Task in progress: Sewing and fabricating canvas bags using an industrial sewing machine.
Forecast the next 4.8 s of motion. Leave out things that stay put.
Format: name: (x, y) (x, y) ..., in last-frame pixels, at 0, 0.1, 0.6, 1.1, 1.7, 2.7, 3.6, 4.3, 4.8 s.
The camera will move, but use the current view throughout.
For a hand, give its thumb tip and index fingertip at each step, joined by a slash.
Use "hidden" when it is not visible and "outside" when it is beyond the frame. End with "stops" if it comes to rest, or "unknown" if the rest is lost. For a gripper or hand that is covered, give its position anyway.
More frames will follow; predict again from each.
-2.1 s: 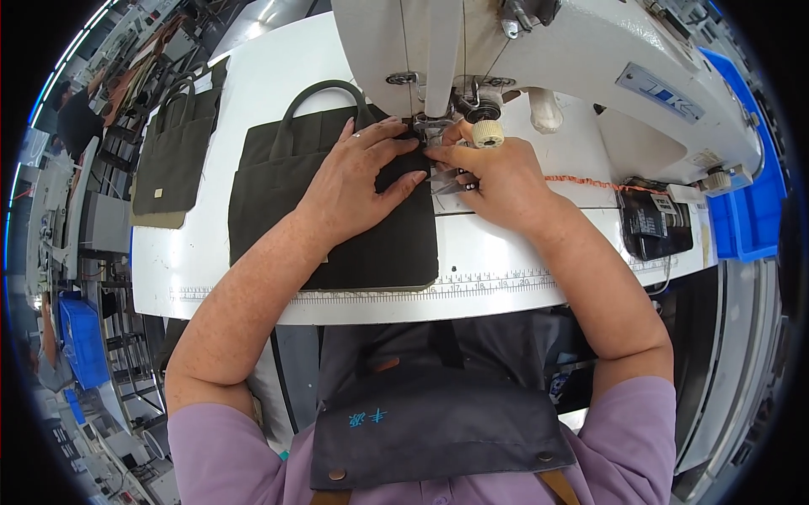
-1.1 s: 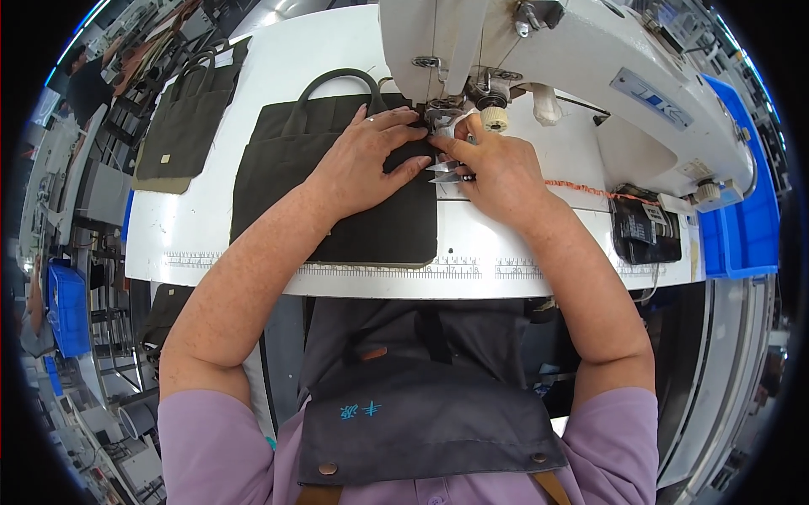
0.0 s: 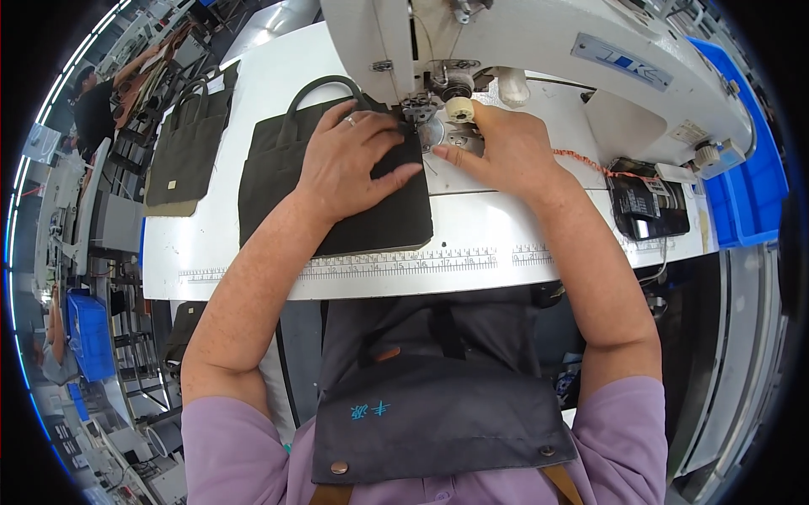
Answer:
black thread snips on orange cord: (463, 136) (466, 132) hidden hidden hidden hidden hidden (449, 183) (454, 178)
left hand: (410, 169)/(397, 135) (422, 187)/(402, 151) (399, 160)/(387, 162) (391, 158)/(388, 163) (403, 238)/(416, 161) (400, 214)/(415, 177) (393, 227)/(409, 167) (403, 234)/(419, 173) (403, 225)/(416, 164)
right hand: (447, 134)/(468, 123) (450, 137)/(467, 119) (449, 148)/(448, 140) (444, 155)/(439, 154) (454, 157)/(449, 155) (453, 156)/(448, 156) (452, 157)/(447, 157) (455, 184)/(432, 160) (456, 179)/(430, 150)

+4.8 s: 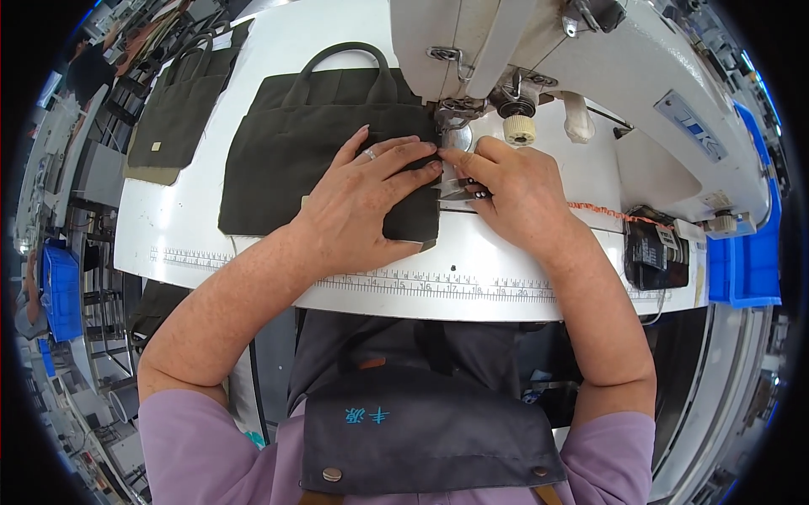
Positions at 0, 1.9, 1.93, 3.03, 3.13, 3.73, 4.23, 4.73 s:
dark olive canvas bag with handles: (332, 157) (344, 141) stops
black thread snips on orange cord: (470, 189) (475, 230) (476, 230) (463, 222) (465, 221) (468, 220) (468, 226) (456, 232)
left hand: (407, 232)/(433, 167) (409, 217)/(421, 206) (409, 221)/(421, 208) (408, 218)/(411, 206) (403, 223)/(408, 210) (405, 214)/(408, 211) stops
right hand: (471, 191)/(450, 155) (459, 224)/(449, 211) (459, 225)/(450, 212) (456, 207)/(453, 201) (457, 207)/(452, 201) (457, 209)/(451, 199) (455, 207)/(448, 195) (457, 216)/(449, 204)

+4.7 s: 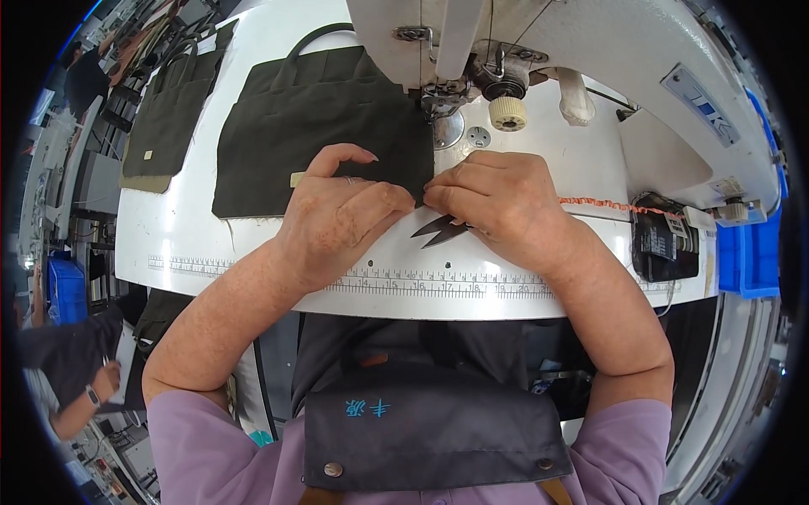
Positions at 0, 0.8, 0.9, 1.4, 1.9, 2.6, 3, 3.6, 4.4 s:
dark olive canvas bag with handles: (326, 134) (326, 125) (324, 115) (326, 81) (305, 101) (301, 191) (305, 191) (311, 199) (322, 214)
black thread snips on orange cord: (451, 227) (465, 207) (469, 194) (472, 177) (472, 170) (468, 169) (463, 163) (468, 166) (478, 163)
left hand: (396, 213)/(401, 210) (373, 193)/(421, 187) (372, 176)/(419, 171) (368, 120)/(420, 125) (378, 138)/(418, 125) (407, 184)/(429, 146) (397, 176)/(420, 132) (405, 175)/(420, 130) (422, 162)/(419, 128)
right hand: (452, 211)/(443, 199) (460, 212)/(446, 191) (462, 200)/(444, 173) (479, 183)/(447, 134) (473, 178)/(448, 135) (469, 172)/(453, 143) (462, 164)/(444, 133) (464, 164)/(445, 133) (477, 164)/(448, 115)

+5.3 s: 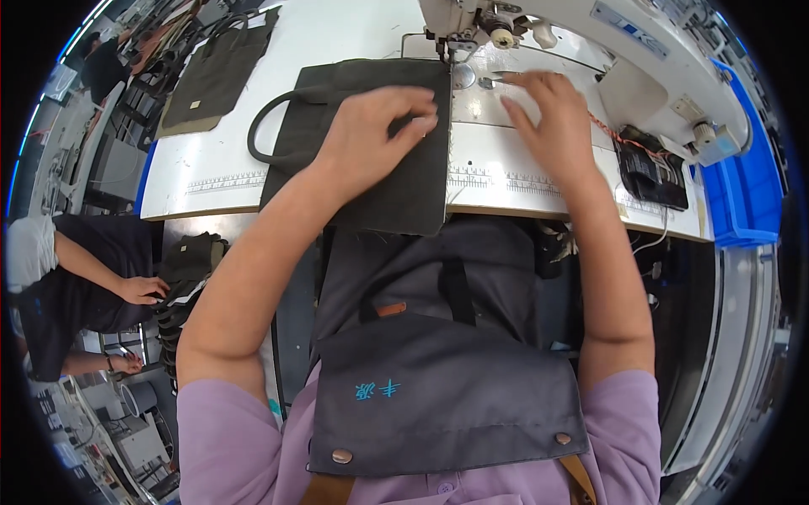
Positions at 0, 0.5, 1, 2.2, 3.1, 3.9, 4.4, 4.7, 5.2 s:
dark olive canvas bag with handles: (364, 143) (371, 146) (372, 141) (366, 127) (374, 143) (375, 128) (377, 86) (378, 64) (383, 48)
black thread snips on orange cord: (508, 78) (530, 78) stops
left hand: (430, 130)/(428, 110) (415, 229)/(427, 208) (415, 236)/(430, 217) (386, 187)/(398, 175) (393, 222)/(410, 205) (429, 196)/(453, 165) (431, 135)/(450, 112) (431, 103)/(438, 81) (429, 105)/(442, 96)
right hand: (512, 105)/(516, 86) (427, 234)/(422, 234) (426, 229)/(434, 248) (471, 169)/(465, 132) (457, 227)/(455, 220) (465, 216)/(473, 211) (463, 146)/(473, 142) (459, 116)/(467, 114) (466, 109)/(463, 97)

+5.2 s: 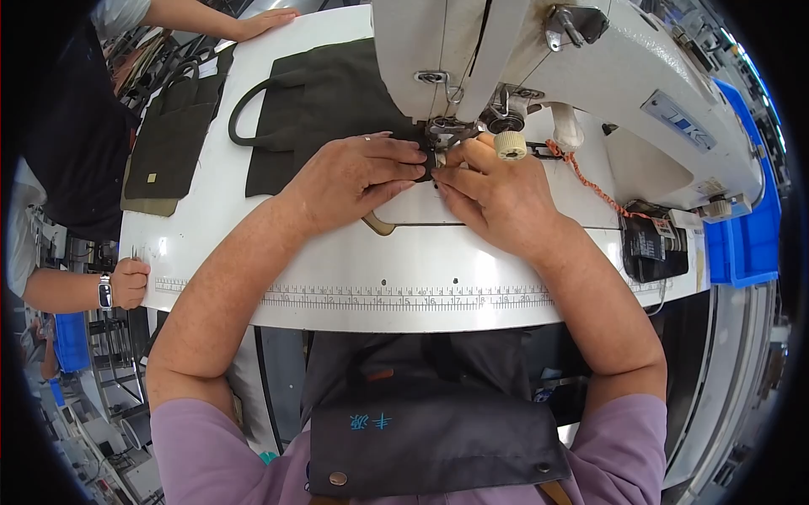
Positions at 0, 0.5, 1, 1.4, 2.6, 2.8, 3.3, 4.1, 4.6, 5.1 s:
dark olive canvas bag with handles: (344, 116) (338, 103) (325, 115) (305, 161) (338, 237) (335, 237) (339, 237) (330, 204) (332, 146) (320, 139)
left hand: (404, 185)/(419, 172) (395, 158)/(418, 149) (392, 162)/(420, 149) (390, 175)/(417, 151) (413, 185)/(420, 145) (414, 184)/(416, 145) (390, 265)/(425, 240) (394, 260)/(419, 214) (393, 183)/(414, 148) (378, 179)/(397, 143)
right hand: (447, 192)/(443, 177) (446, 184)/(443, 161) (451, 176)/(449, 161) (451, 178)/(443, 159) (451, 175)/(446, 160) (454, 180)/(450, 167) (454, 303)/(449, 281) (455, 261)/(447, 242) (449, 200)/(442, 173) (458, 182)/(457, 166)

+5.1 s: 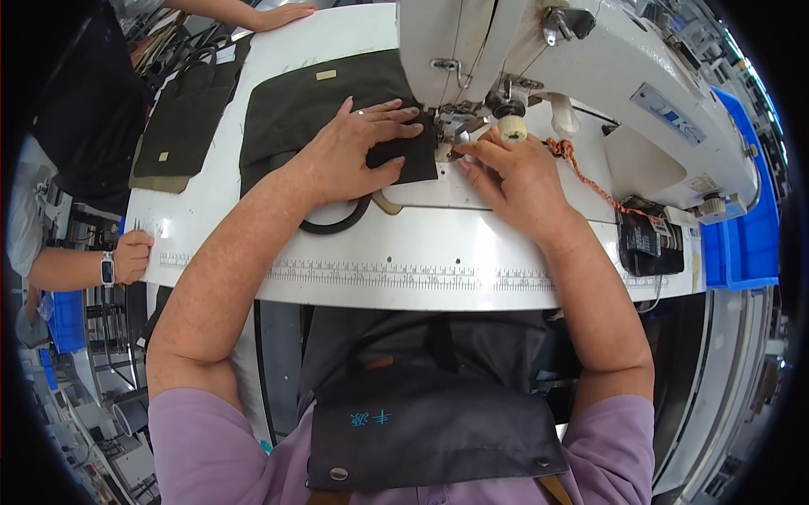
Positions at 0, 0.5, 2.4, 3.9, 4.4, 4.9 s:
dark olive canvas bag with handles: (339, 124) (308, 267) (259, 242) (263, 231) (276, 211) (276, 207)
left hand: (391, 164)/(411, 132) (315, 357)/(332, 302) (198, 253)/(199, 242) (200, 235)/(203, 233) (171, 229)/(196, 224) (184, 235)/(193, 220)
right hand: (467, 171)/(466, 156) (456, 200)/(452, 178) (313, 130)/(317, 162) (309, 164)/(293, 170) (331, 134)/(314, 149) (336, 128)/(321, 141)

